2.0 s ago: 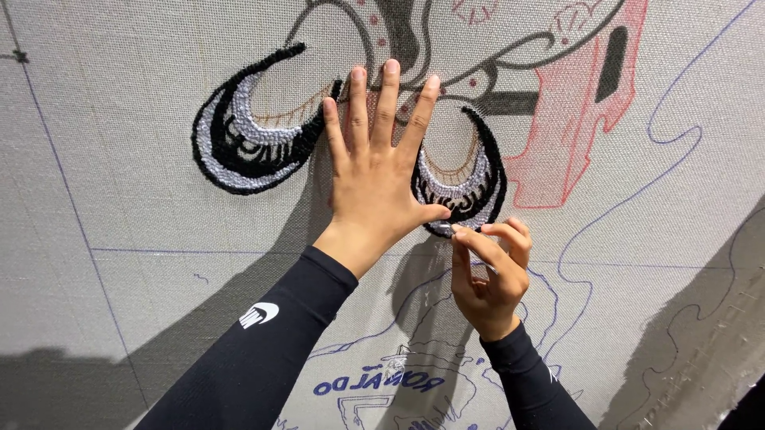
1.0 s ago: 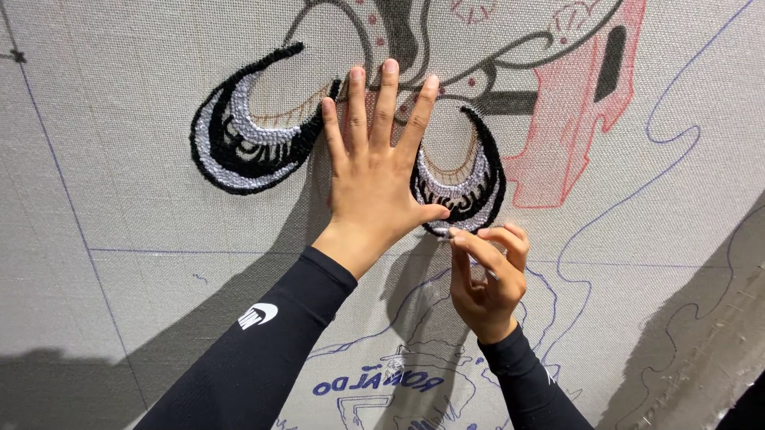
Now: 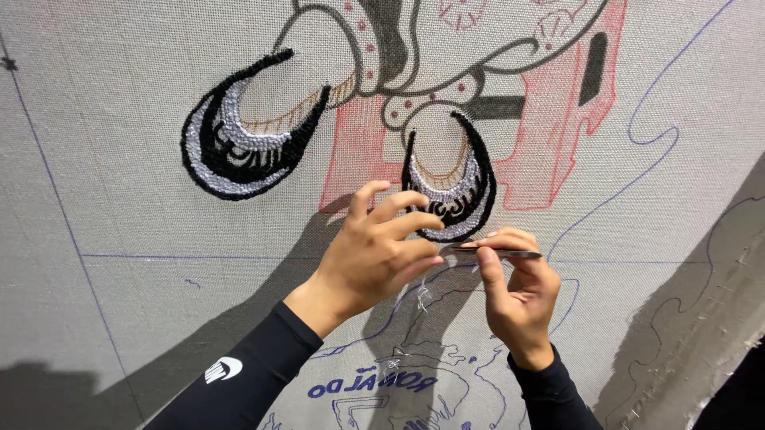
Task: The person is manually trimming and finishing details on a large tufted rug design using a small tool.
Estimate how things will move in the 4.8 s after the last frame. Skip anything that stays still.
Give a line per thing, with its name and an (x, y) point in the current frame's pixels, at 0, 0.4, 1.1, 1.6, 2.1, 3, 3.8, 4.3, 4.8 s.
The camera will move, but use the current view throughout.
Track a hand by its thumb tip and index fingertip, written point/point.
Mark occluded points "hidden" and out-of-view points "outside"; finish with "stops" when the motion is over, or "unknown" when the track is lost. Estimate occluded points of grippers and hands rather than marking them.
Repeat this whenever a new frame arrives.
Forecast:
metal tweezers: (496, 251) (503, 251) (489, 252) (469, 240) (461, 238) (459, 239) (457, 240) (462, 250) (458, 242)
left hand: (438, 267)/(430, 255) (424, 320)/(440, 292) (444, 211)/(440, 141) (441, 206)/(430, 89) (442, 205)/(428, 89) stops
right hand: (479, 257)/(477, 246) (482, 254)/(490, 239) (466, 245)/(470, 232) (448, 234)/(450, 220) (442, 230)/(445, 218) (442, 232)/(443, 222) (440, 232)/(443, 225) (442, 238)/(445, 235) (440, 231)/(443, 224)

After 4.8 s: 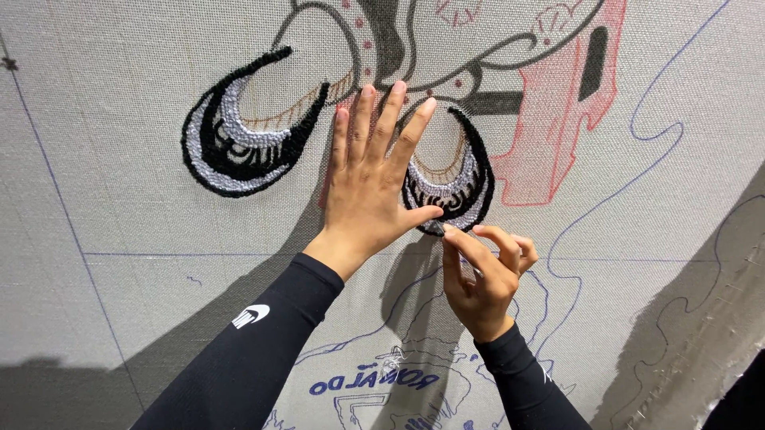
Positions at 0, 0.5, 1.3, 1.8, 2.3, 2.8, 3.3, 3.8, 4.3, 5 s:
metal tweezers: (463, 250) (455, 266) (460, 259) (467, 255) (464, 250) (466, 255) (468, 260) (476, 261) (471, 252) (480, 255)
right hand: (444, 239)/(448, 232) (445, 253)/(446, 256) (447, 249)/(448, 246) (452, 245)/(456, 240) (448, 243)/(449, 237) (447, 241)/(452, 237) (453, 248)/(455, 246) (456, 247)/(462, 243) (451, 242)/(456, 236) (460, 245)/(467, 236)

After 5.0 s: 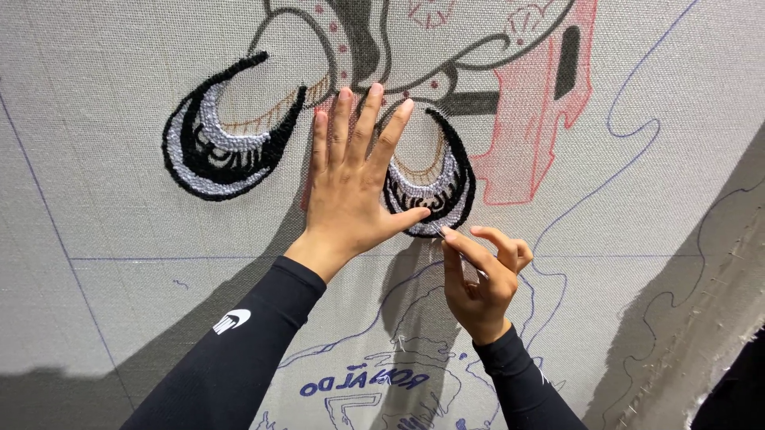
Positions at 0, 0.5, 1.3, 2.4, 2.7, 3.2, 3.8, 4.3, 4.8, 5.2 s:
metal tweezers: (463, 253) (484, 254) (455, 259) (439, 257) (440, 259) (437, 254) (440, 256) (439, 268) (439, 256) (438, 256)
left hand: (430, 217)/(406, 107) (408, 189)/(390, 116) (406, 242)/(371, 172) stops
right hand: (444, 244)/(449, 235) (462, 248)/(471, 239) (437, 256)/(445, 242) (423, 253)/(424, 245) (421, 251)/(424, 242) (421, 248)/(421, 237) (422, 251)/(424, 238) (422, 258)/(424, 253) (422, 250)/(423, 241) (422, 248)/(424, 240)

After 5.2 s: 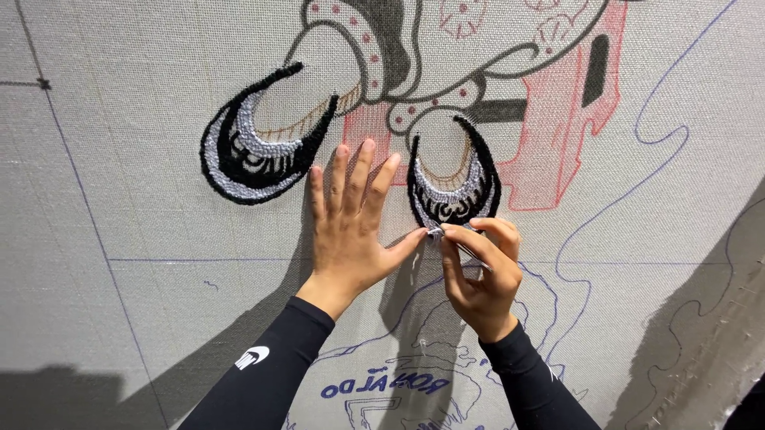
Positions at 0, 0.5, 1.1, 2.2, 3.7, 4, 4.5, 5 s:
left hand: (425, 233)/(394, 157) (429, 266)/(426, 228) (415, 265)/(404, 256) (414, 251)/(420, 199) (414, 251)/(410, 191) stops
right hand: (444, 240)/(448, 231) (445, 259)/(448, 248) (445, 245)/(447, 231) (444, 241)/(444, 227) (451, 241)/(451, 229) (448, 241)/(450, 231) (441, 241)/(443, 230) (441, 240)/(441, 229)

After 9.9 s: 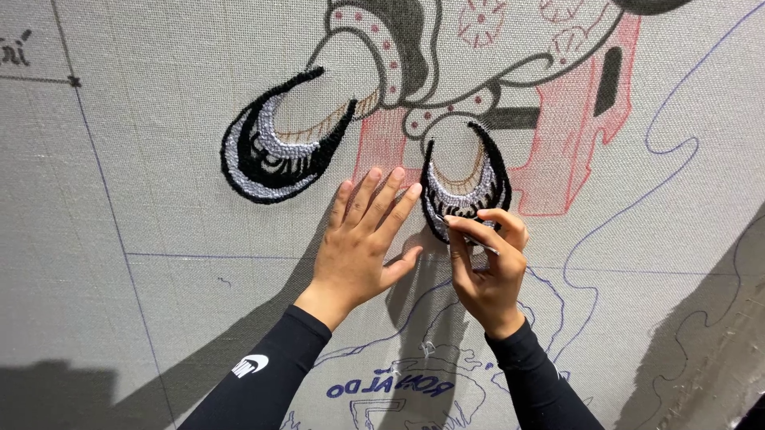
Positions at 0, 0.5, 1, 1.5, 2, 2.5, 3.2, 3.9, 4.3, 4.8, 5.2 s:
metal tweezers: (470, 236) (474, 253) (471, 243) (471, 243) (472, 256) (469, 248) (484, 265) (490, 262) (476, 250) stops
left hand: (418, 250)/(416, 188) (419, 251)/(416, 189) (419, 250)/(417, 189) (419, 250)/(418, 188) (419, 250)/(418, 189) (418, 252)/(417, 190) (429, 265)/(429, 209) (427, 276)/(428, 263) (419, 270)/(424, 262) (422, 262)/(424, 216) (420, 262)/(422, 211)
right hand: (449, 234)/(449, 219) (455, 245)/(453, 236) (453, 239)/(452, 226) (451, 236)/(451, 224) (453, 248)/(451, 240) (455, 242)/(452, 230) (466, 265)/(467, 255) (466, 261)/(469, 245) (453, 248)/(456, 232) stops

